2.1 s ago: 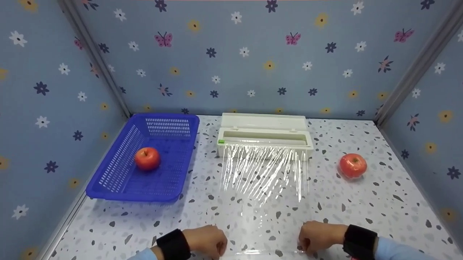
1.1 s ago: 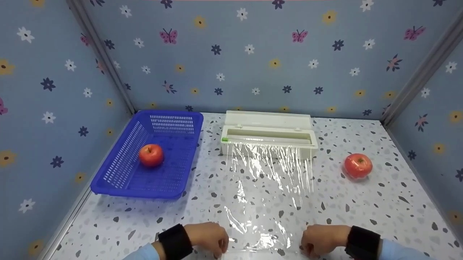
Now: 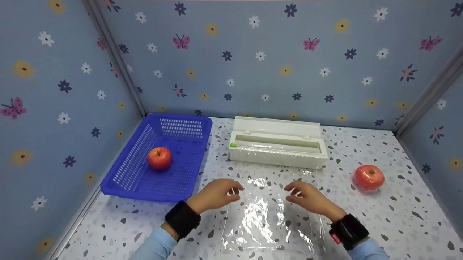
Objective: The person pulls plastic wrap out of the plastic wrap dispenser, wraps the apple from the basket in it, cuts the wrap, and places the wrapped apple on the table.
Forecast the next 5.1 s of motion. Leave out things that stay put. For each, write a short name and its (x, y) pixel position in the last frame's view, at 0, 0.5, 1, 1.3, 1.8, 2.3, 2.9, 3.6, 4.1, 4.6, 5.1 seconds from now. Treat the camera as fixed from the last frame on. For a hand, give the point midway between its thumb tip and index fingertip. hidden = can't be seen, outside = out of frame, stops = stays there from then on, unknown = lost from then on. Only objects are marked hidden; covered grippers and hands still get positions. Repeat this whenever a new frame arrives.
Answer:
red apple: (160, 158) (160, 158) (160, 158) (164, 158) (165, 153) (165, 152) (202, 140) (271, 208) (280, 223) (280, 227) (276, 225)
left hand: (236, 190) (198, 136) (165, 140) (162, 146) (162, 151) (160, 148) (200, 138) (269, 205) (279, 221) (281, 226) (263, 221)
right hand: (280, 191) (272, 177) (273, 183) (275, 183) (277, 184) (278, 183) (283, 186) (287, 192) (287, 194) (286, 196) (286, 216)

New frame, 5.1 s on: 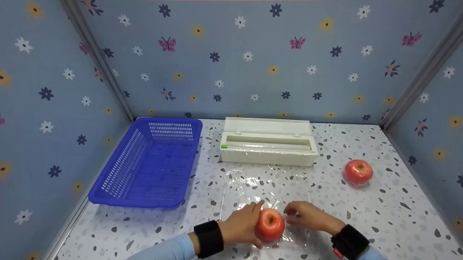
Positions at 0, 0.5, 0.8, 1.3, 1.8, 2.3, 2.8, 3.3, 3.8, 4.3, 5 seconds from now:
red apple: (270, 225) (269, 224) (269, 224) (269, 224) (271, 224) (274, 224) (272, 220) (270, 211) (269, 204) (269, 201) (269, 196)
clear plastic wrap sheet: (267, 204) (266, 205) (267, 205) (266, 204) (265, 202) (266, 201) (268, 190) (268, 184) (267, 182) stops
left hand: (257, 222) (243, 247) (243, 244) (243, 238) (266, 235) (275, 225) (270, 220) (267, 202) (265, 193) (265, 187) (243, 188)
right hand: (279, 215) (283, 251) (281, 247) (282, 244) (281, 242) (282, 241) (283, 222) (279, 201) (276, 188) (267, 198) (266, 193)

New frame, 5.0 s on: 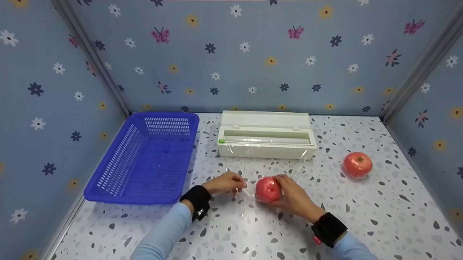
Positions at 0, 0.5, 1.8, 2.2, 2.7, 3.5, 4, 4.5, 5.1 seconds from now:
red apple: (268, 190) (266, 187) (265, 181) (265, 178) (265, 176) (266, 168) (265, 163) stops
clear plastic wrap sheet: (265, 174) (263, 172) (265, 164) (266, 162) (266, 163) (266, 162) (265, 158) stops
right hand: (265, 188) (263, 184) (261, 177) (261, 174) (261, 173) (264, 166) (263, 159) (263, 156) (262, 155)

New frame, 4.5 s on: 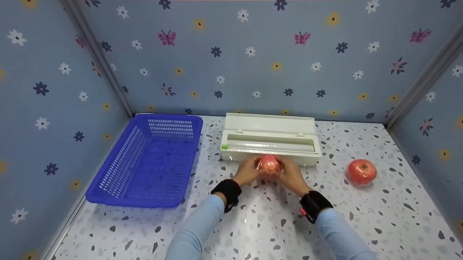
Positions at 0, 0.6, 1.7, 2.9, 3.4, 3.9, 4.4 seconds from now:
clear plastic wrap sheet: (269, 163) (271, 158) (269, 159) (271, 166) (269, 166) (266, 157) (252, 151)
left hand: (261, 160) (261, 160) (264, 161) (263, 157) (234, 140) (228, 141) (226, 144)
right hand: (266, 161) (266, 160) (265, 160) (261, 160) (261, 159) (258, 151) (238, 146)

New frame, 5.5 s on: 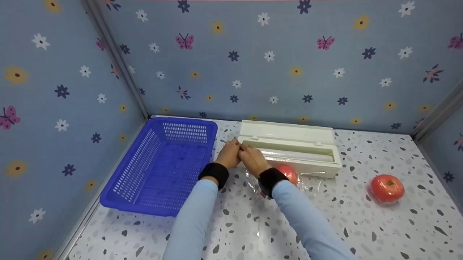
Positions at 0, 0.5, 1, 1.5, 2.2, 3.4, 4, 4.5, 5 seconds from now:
green slide cutter: (242, 147) (243, 147) (259, 153) (258, 151) (269, 153) (293, 155) (313, 159) (327, 159) (339, 162)
right hand: (238, 151) (239, 152) (255, 153) (256, 152) (266, 153) (290, 155) (307, 158) (321, 159) (329, 161)

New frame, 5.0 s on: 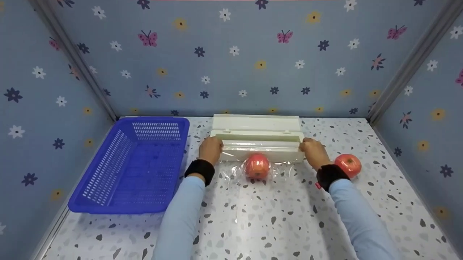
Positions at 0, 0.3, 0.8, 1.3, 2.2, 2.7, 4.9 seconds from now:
red apple: (258, 166) (258, 166) (255, 166) (256, 170) (257, 176) (257, 184) (250, 183)
clear plastic wrap sheet: (257, 166) (257, 166) (252, 167) (254, 169) (258, 173) (256, 181) (241, 184)
left hand: (215, 144) (216, 144) (217, 140) (240, 163) (247, 175) (248, 180) (230, 167)
right hand: (295, 147) (280, 150) (251, 163) (250, 164) (250, 169) (251, 174) (246, 180)

